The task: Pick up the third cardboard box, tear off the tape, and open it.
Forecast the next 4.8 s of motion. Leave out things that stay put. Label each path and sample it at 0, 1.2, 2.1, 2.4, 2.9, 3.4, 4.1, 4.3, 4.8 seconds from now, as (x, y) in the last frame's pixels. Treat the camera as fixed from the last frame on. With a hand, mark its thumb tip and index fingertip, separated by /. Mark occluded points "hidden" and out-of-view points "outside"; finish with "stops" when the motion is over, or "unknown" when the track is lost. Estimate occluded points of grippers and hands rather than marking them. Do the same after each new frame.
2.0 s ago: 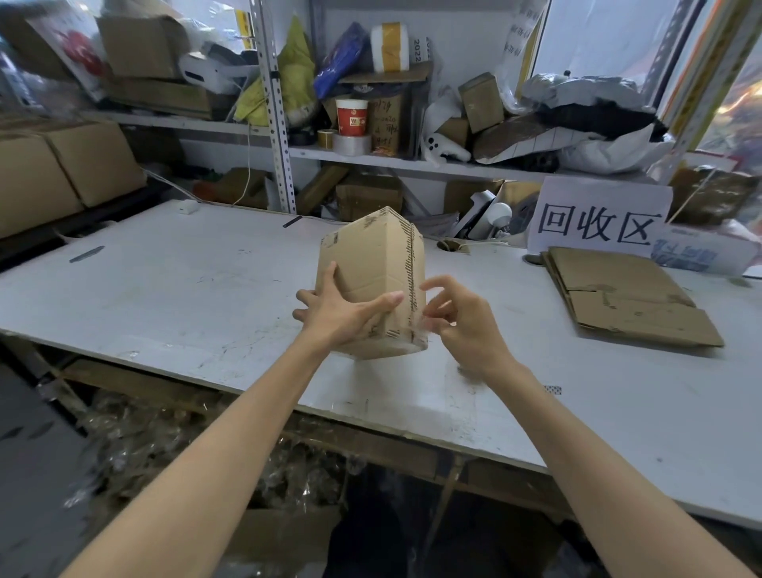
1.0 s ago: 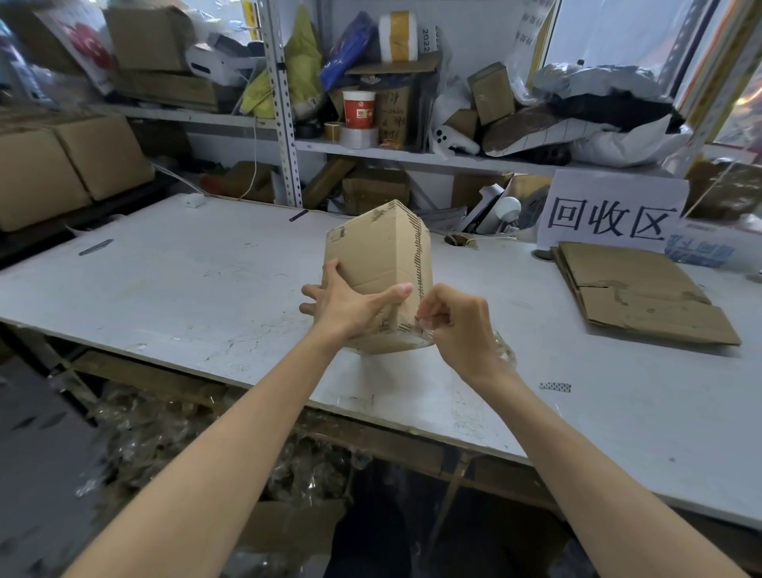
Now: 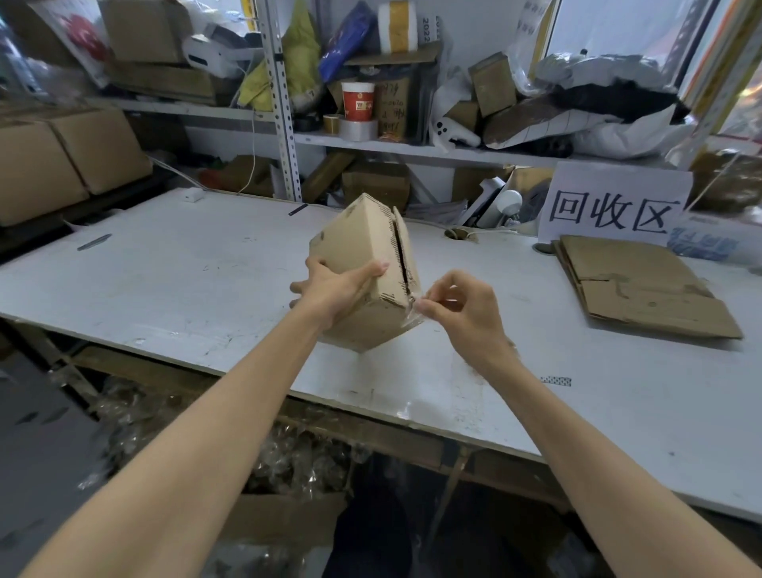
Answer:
small brown cardboard box: (363, 272) (367, 272) (397, 294) (399, 292) (397, 247) (392, 289) (400, 296) stops
left hand: (383, 264)/(321, 260) (384, 277)/(340, 230) (407, 267)/(367, 255) (415, 278)/(374, 252) (379, 222)/(362, 197) (404, 283)/(386, 215) (427, 297)/(413, 221) (425, 303)/(412, 225) (429, 298)/(409, 232)
right hand: (416, 306)/(435, 305) (429, 304)/(426, 295) (486, 336)/(469, 321) (417, 317)/(428, 284) (408, 244)/(436, 213) (413, 264)/(437, 225) (406, 267)/(411, 261) (413, 262)/(418, 261) (422, 272)/(431, 266)

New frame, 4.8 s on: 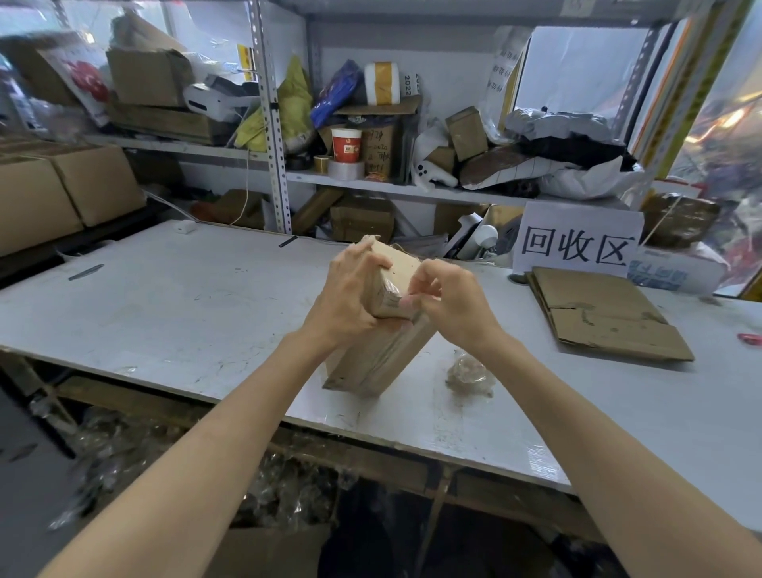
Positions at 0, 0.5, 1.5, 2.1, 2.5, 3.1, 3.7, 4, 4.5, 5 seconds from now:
small brown cardboard box: (381, 322) (381, 320) (370, 324) (368, 329) (372, 326) (373, 328) (371, 303) stops
long clear tape strip: hidden hidden (437, 302) (432, 300) (447, 306) (442, 315) (412, 311) (405, 311) (417, 312) (423, 305)
left hand: (411, 324)/(392, 266) (423, 313)/(400, 264) (437, 314)/(415, 264) (426, 304)/(407, 263) (418, 298)/(397, 263) (412, 312)/(394, 266) (390, 317)/(363, 273) (392, 308)/(358, 256) (410, 310)/(373, 255) (403, 306)/(358, 255)
right hand: (404, 301)/(411, 296) (403, 278)/(415, 255) (435, 299)/(450, 298) (438, 303)/(438, 295) (453, 318)/(453, 301) (430, 291)/(439, 299) (418, 295)/(422, 292) (399, 293)/(418, 297) (437, 286)/(439, 299) (446, 295)/(447, 293)

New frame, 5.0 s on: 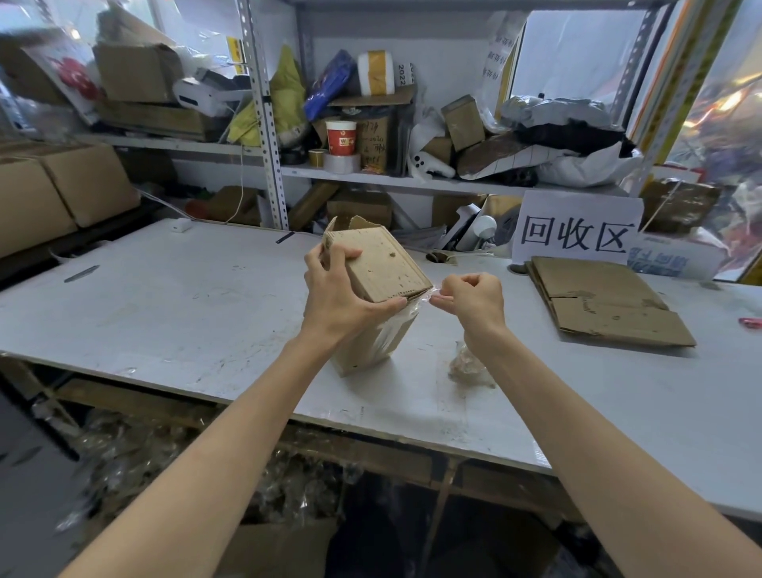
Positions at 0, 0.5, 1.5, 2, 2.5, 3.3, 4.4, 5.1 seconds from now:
small brown cardboard box: (376, 296) (374, 292) (374, 303) (371, 308) (370, 313) (358, 311) (373, 302) (376, 298)
long clear tape strip: (424, 298) (406, 300) (397, 297) (404, 305) (403, 309) (398, 303) (399, 289) (397, 294)
left hand: (404, 300)/(357, 249) (390, 292)/(351, 248) (379, 286)/(338, 255) (379, 303)/(344, 262) (382, 307)/(334, 260) (377, 266)/(339, 240) (381, 294)/(334, 255) (374, 310)/(336, 279)
right hand: (447, 287)/(448, 285) (427, 294)/(422, 294) (418, 295)/(414, 296) (410, 284)/(417, 287) (418, 293)/(420, 297) (394, 295)/(393, 276) (406, 285)/(400, 281) (391, 306)/(398, 286)

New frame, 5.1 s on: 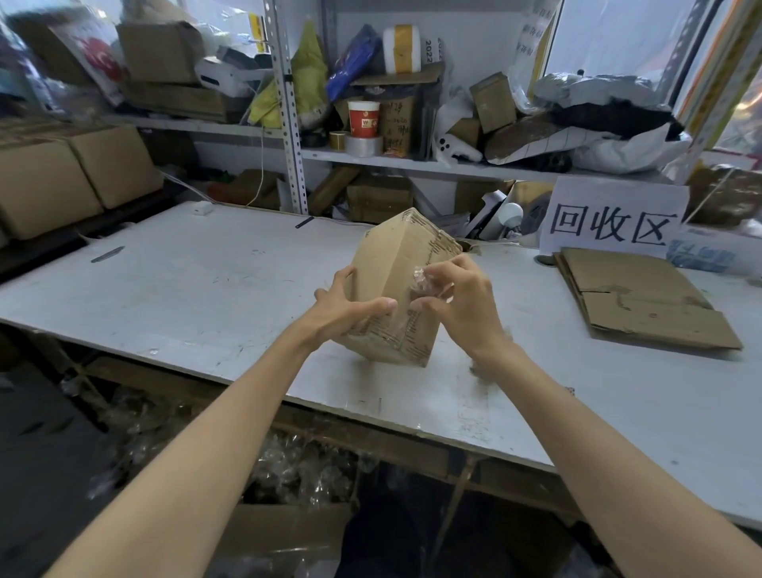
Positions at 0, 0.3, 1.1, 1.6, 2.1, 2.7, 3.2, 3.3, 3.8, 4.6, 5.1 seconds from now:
small brown cardboard box: (399, 287) (392, 283) (390, 282) (370, 279) (373, 279) (366, 279) (370, 277) (366, 278) stops
long clear tape strip: (421, 284) (402, 316) (407, 337) (411, 317) (404, 324) (401, 317) (399, 316) (398, 319) (410, 317) (404, 329) (406, 323)
left hand: (396, 300)/(357, 267) (389, 292)/(347, 265) (390, 289)/(344, 266) (386, 281)/(331, 276) (397, 289)/(329, 274) (396, 281)/(324, 277) (399, 279)/(325, 274) (394, 277)/(325, 270) (390, 271)/(320, 275) (382, 276)/(333, 275) (394, 296)/(322, 251)
right hand: (415, 296)/(422, 276) (405, 310)/(408, 321) (417, 330)/(413, 338) (389, 325)/(390, 309) (407, 314)/(404, 317) (386, 308)/(396, 301) (400, 322)/(403, 322) (402, 325)/(402, 323) (384, 323)/(405, 304) (412, 318)/(418, 319) (419, 323)/(421, 301)

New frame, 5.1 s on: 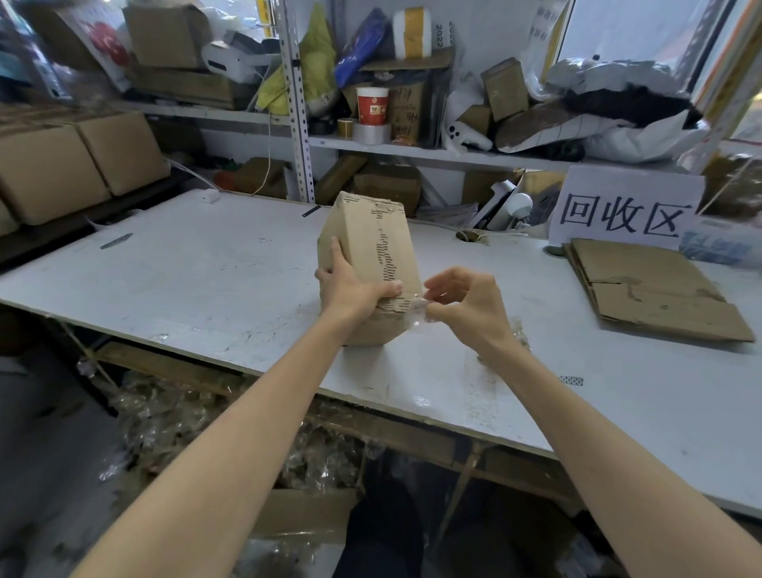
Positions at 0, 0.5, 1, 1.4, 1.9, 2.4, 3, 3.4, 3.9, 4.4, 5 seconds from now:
small brown cardboard box: (370, 267) (370, 270) (407, 269) (432, 264) (450, 231) (439, 246) (445, 259) (434, 240) (435, 218) (459, 232) (448, 234)
long clear tape strip: (414, 310) (452, 302) (500, 336) hidden hidden hidden hidden hidden hidden hidden hidden
left hand: (402, 284)/(330, 238) (390, 286)/(332, 241) (417, 289)/(370, 241) (433, 273)/(405, 239) (382, 225)/(394, 235) (419, 250)/(372, 218) (384, 250)/(376, 217) (334, 200)/(352, 201) (365, 210)/(354, 194) (404, 254)/(400, 196) (385, 228)/(375, 204)
right hand: (427, 310)/(430, 288) (474, 299)/(464, 285) (521, 339)/(504, 330) (438, 271)/(462, 264) (447, 283)/(488, 243) (459, 247)/(505, 239) (496, 268)/(499, 255) (507, 213)/(503, 232) (508, 205)/(494, 220) (484, 233)/(523, 224) (528, 219)/(511, 217)

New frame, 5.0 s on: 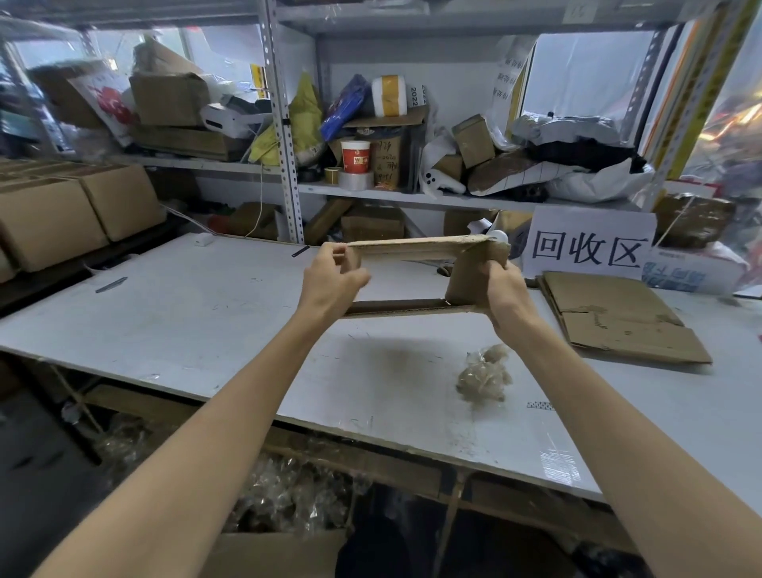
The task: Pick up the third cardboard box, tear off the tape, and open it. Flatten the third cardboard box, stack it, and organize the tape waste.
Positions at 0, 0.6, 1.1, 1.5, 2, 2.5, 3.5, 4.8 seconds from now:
small brown cardboard box: (417, 275) (470, 282) (552, 291) (633, 288) (626, 308) stops
crumpled wad of clear tape: (482, 375) (482, 375) (482, 375) (482, 375) (482, 375) (482, 375) (482, 379) (457, 360)
left hand: (364, 270)/(355, 248) (461, 292)/(479, 287) (498, 282)/(468, 272) (565, 300)/(553, 284) (586, 321)/(575, 304) (582, 324)/(575, 316) (487, 346)/(485, 347) (458, 346)/(451, 334)
right hand: (490, 259)/(475, 258) (496, 271)/(508, 262) (599, 277)/(618, 278) (656, 306)/(695, 296) (656, 328)/(680, 313) (629, 325)/(643, 326) (498, 380)/(498, 373) (464, 360)/(465, 349)

